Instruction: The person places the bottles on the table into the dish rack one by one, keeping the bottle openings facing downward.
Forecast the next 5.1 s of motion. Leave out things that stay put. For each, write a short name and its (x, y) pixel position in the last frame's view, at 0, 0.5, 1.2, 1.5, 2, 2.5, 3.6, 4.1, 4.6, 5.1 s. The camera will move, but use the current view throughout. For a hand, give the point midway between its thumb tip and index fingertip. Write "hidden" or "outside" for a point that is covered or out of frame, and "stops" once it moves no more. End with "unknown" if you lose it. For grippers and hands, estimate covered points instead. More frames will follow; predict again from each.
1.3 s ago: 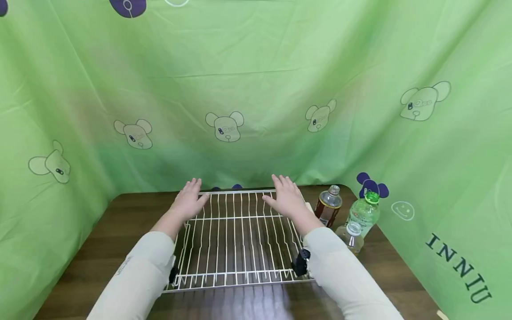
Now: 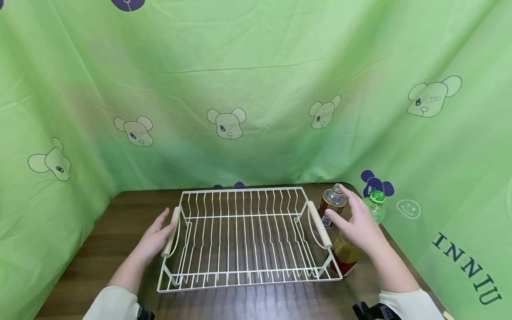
clear bottle with red and gold label: (345, 253) (345, 253) (345, 253) (346, 248) (347, 249) (348, 246) (342, 221) (330, 206) (299, 206) (276, 209)
left hand: (185, 216) (187, 224) stops
right hand: (347, 196) (365, 212) (370, 232) (370, 241) (367, 245) (368, 243) (363, 213) (347, 198) (313, 199) (287, 204)

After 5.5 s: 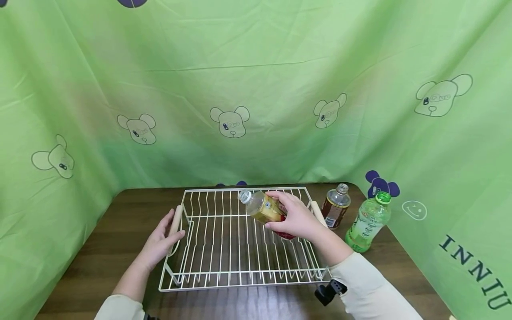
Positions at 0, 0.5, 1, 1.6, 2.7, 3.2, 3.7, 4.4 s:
clear bottle with red and gold label: (269, 212) (260, 219) (254, 223) (250, 229) (241, 215) (236, 209) (236, 203) (240, 198)
left hand: (191, 220) (218, 211) (248, 216) (254, 228) (238, 217) (232, 213) (230, 210) (237, 214)
right hand: (280, 209) (270, 215) (262, 221) (259, 228) (275, 207) (279, 208) (275, 209) (272, 193)

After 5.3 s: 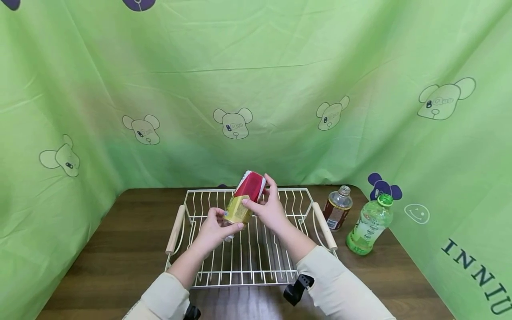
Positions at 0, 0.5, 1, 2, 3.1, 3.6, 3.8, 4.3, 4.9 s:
clear bottle with red and gold label: (244, 200) (242, 199) (237, 197) (215, 206) (211, 209) stops
left hand: (247, 220) (229, 211) (193, 208) (194, 214) unknown
right hand: (268, 187) (266, 184) (259, 181) (233, 188) (227, 192) (231, 189) (236, 186) (262, 180) (311, 179)

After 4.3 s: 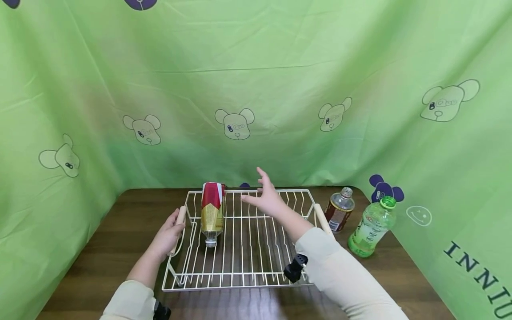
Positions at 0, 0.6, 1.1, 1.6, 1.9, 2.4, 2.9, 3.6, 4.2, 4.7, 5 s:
green plastic bottle: (372, 228) (372, 228) (372, 228) (372, 228) (372, 228) (372, 228) (372, 227) (373, 226) (370, 220) (360, 211) (347, 205)
right hand: (264, 181) (313, 180) (361, 187) (401, 199) (418, 207) (405, 221) (397, 221) (396, 220) (388, 210) (374, 201) (360, 195)

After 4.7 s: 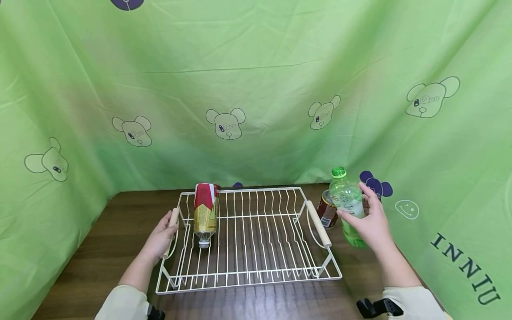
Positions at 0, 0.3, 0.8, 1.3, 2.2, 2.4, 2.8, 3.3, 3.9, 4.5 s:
green plastic bottle: (350, 207) (337, 201) (313, 196) (286, 198) (264, 204) (260, 207) (255, 209) (253, 212) (252, 213) (245, 201)
right hand: (363, 197) (350, 191) (323, 188) (295, 192) (269, 200) (265, 202) (261, 206) (260, 211) (258, 212) (265, 191)

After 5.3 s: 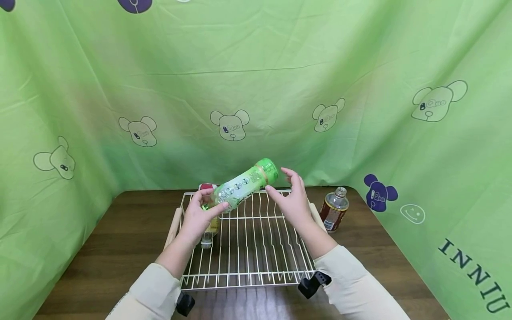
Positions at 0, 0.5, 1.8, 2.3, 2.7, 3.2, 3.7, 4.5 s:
green plastic bottle: (242, 185) (243, 185) (251, 192) (252, 195) (250, 198) (248, 200) (246, 205) (242, 207)
left hand: (234, 197) (236, 200) (246, 212) (212, 202) (186, 199) (190, 216) (192, 221) (191, 221)
right hand: (288, 177) (283, 181) (276, 181) (275, 182) (272, 184) (268, 186) (265, 189) (261, 191)

